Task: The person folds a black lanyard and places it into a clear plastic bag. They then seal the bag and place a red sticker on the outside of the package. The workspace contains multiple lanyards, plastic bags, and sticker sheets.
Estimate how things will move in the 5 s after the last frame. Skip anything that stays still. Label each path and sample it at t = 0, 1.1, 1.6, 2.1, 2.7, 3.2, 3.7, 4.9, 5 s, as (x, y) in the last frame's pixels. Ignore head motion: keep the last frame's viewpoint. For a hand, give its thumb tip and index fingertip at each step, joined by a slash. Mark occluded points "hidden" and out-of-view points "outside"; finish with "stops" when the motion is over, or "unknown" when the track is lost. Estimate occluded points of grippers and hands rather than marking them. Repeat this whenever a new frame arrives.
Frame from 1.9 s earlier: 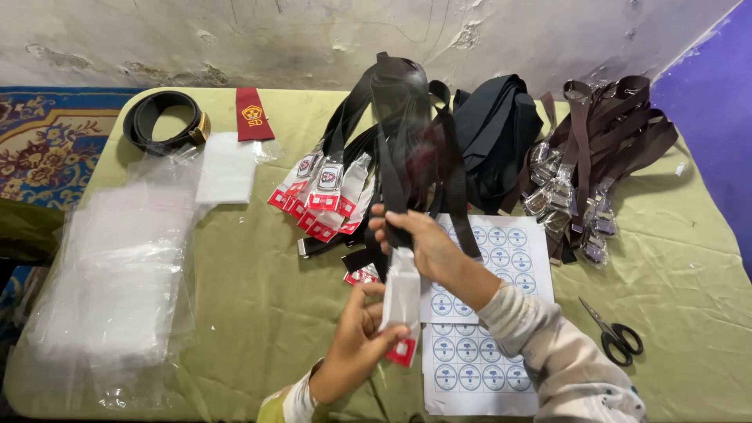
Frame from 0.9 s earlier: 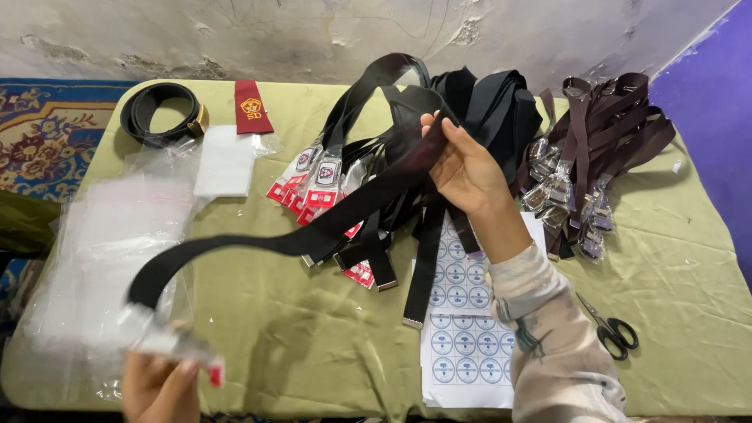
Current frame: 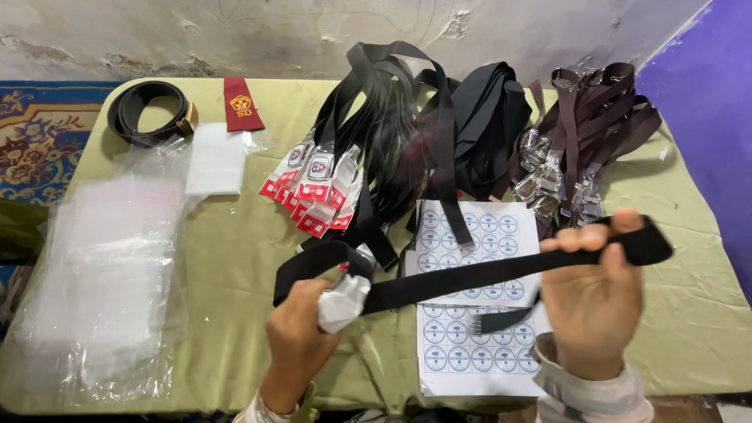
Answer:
black lanyard strap with red and white tag: (458, 280) (442, 294) (433, 305) (438, 302) (388, 300) (382, 287) (330, 272) (329, 291) (328, 293)
left hand: (329, 308)/(327, 288) (189, 233)/(186, 226) (155, 251)/(146, 236) (226, 276)/(223, 237) (500, 372)/(502, 363) (374, 320)/(355, 299) (320, 304)/(301, 250) (425, 289)/(427, 273) (424, 284)/(426, 270)
right hand: (615, 251)/(613, 219) (732, 337)/(743, 326) unknown

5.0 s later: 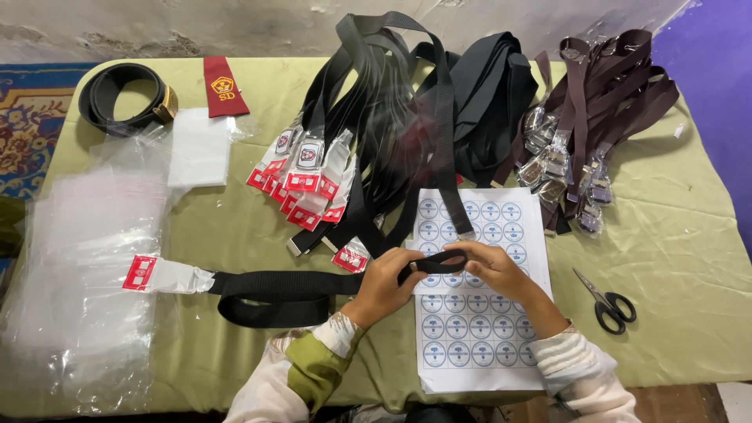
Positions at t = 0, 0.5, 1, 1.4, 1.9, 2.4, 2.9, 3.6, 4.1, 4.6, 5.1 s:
black lanyard strap with red and white tag: (323, 284) (317, 278) (318, 274) (318, 274) (319, 276) (319, 277) (319, 275) (331, 272) (311, 261) (316, 263) (316, 265)
left hand: (423, 273)/(425, 258) (415, 260)/(415, 249) (416, 260)/(415, 251) (417, 259)/(414, 251) (415, 258)/(408, 250) (414, 259)/(407, 253) (423, 267)/(411, 264) (440, 294)/(437, 293) (406, 282)/(394, 272) (414, 275)/(410, 274) (414, 271)/(410, 264)
right hand: (465, 262)/(447, 246) (455, 258)/(444, 247) (460, 252)/(449, 240) (455, 254)/(448, 238) (457, 248)/(450, 238) (455, 252)/(451, 243) (465, 249)/(462, 242) (440, 299)/(426, 292) (444, 286)/(439, 292) (449, 261)/(447, 260) (444, 266)/(446, 261)

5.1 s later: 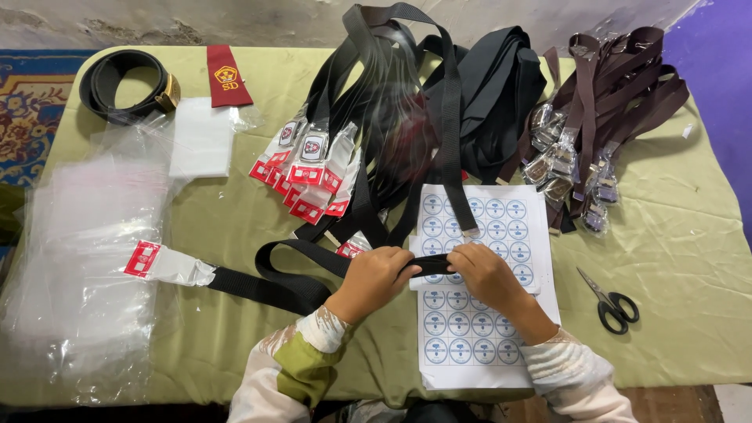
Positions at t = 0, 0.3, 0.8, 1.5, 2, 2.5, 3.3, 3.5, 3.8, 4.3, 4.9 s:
black lanyard strap with red and white tag: (317, 258) (320, 253) (315, 243) (315, 239) (316, 238) (318, 237) (316, 242) (322, 233) stops
left hand: (416, 267)/(412, 260) (415, 262)/(412, 256) (414, 267)/(406, 251) (411, 258)/(409, 249) (414, 263)/(411, 253) (416, 262)/(412, 254) (412, 244)/(405, 236) (420, 237)/(419, 230) (431, 242)/(431, 237) (441, 252)/(435, 246) (413, 255)/(407, 249)
right hand: (446, 263)/(448, 258) (447, 272)/(449, 244) (449, 265)/(446, 259) (450, 269)/(446, 263) (448, 262)/(448, 256) (446, 265)/(447, 259) (436, 268)/(438, 260) (432, 269)/(430, 263) (443, 274)/(420, 260) (434, 274)/(435, 255) (436, 270)/(456, 269)

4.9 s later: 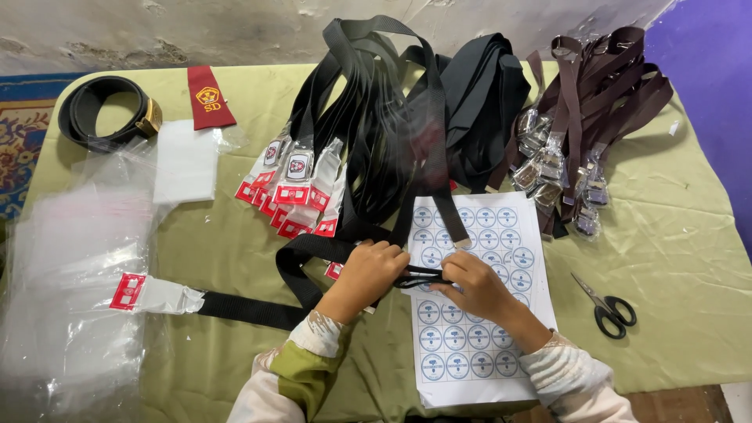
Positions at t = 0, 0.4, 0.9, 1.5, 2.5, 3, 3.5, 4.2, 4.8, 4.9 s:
black lanyard strap with red and white tag: (315, 248) (315, 249) (316, 250) (316, 253) (318, 269) (325, 262) (333, 288) (337, 274) (339, 276) (341, 280)
left hand: (407, 270)/(400, 265) (415, 279)/(400, 265) (414, 268)/(400, 267) (410, 265)/(403, 266) (422, 272)/(412, 262) (414, 263)/(403, 251) (390, 253)/(394, 249) (398, 252)/(397, 253) (414, 265)/(407, 258) (411, 264)/(406, 259)
right hand: (430, 285)/(450, 283) (443, 274)/(454, 271) (443, 270)/(445, 261) (443, 274)/(447, 267) (428, 294)/(423, 279) (432, 290)/(431, 275) (447, 268)/(454, 261) (445, 268)/(454, 266) (441, 268)/(444, 252) (440, 270)/(444, 254)

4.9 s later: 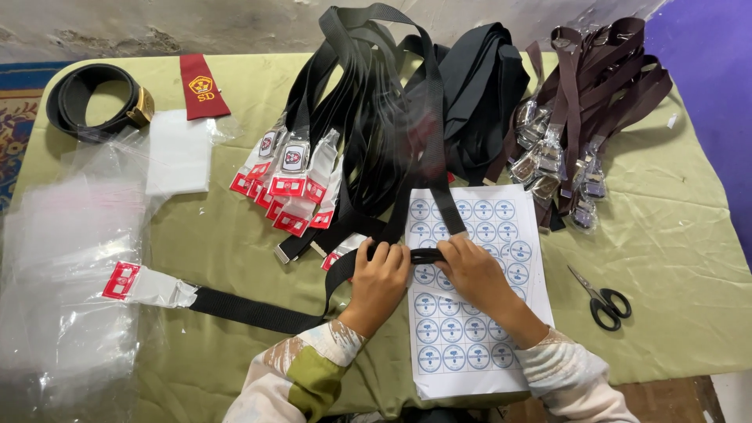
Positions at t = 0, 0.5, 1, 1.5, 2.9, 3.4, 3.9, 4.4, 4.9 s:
black lanyard strap with red and white tag: (337, 273) (335, 302) (333, 306) (335, 302) (332, 269) stops
left hand: (408, 256)/(403, 252) (399, 256)/(391, 260) (399, 258)/(391, 264) (403, 257)/(400, 259) (393, 257)/(395, 255) (414, 262)/(413, 243) (407, 259)/(415, 248) stops
right hand: (437, 262)/(441, 247) (434, 263)/(444, 263) (427, 276)/(437, 273) (430, 275)/(425, 266) (438, 256)/(443, 249) (445, 250)/(450, 247) (442, 252)/(446, 231) (432, 258)/(429, 227) (433, 258)/(429, 238)

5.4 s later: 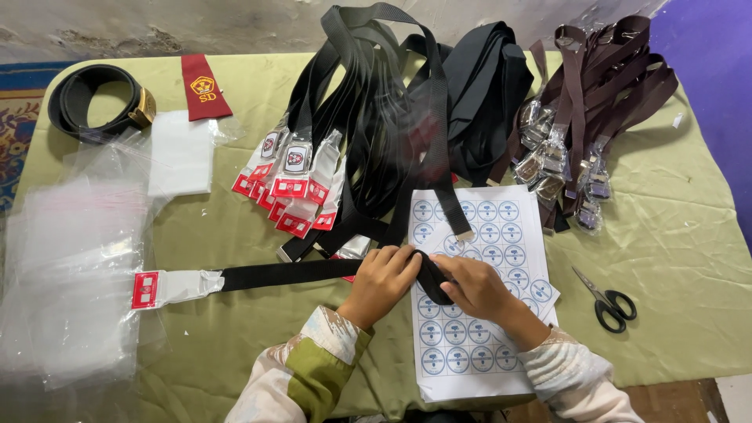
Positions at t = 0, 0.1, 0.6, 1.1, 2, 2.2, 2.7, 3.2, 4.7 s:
black lanyard strap with red and white tag: (341, 269) (340, 270) (344, 271) (336, 267) (337, 269) (339, 272) (340, 271) (345, 272) (409, 256)
left hand: (415, 260)/(420, 256) (414, 259)/(420, 254) (417, 265)/(423, 254) (407, 254)/(402, 252) (415, 259)/(403, 248) (414, 259)/(404, 252) (413, 257)/(408, 247) (413, 258)/(425, 242) (413, 263)/(398, 252)
right hand: (438, 280)/(430, 255) (440, 278)/(428, 261) (426, 291)/(420, 266) (430, 276)/(438, 257) (443, 254)/(442, 230) (440, 257)/(434, 231) (452, 259)/(437, 242) (432, 275)/(420, 264) (451, 253)/(450, 236)

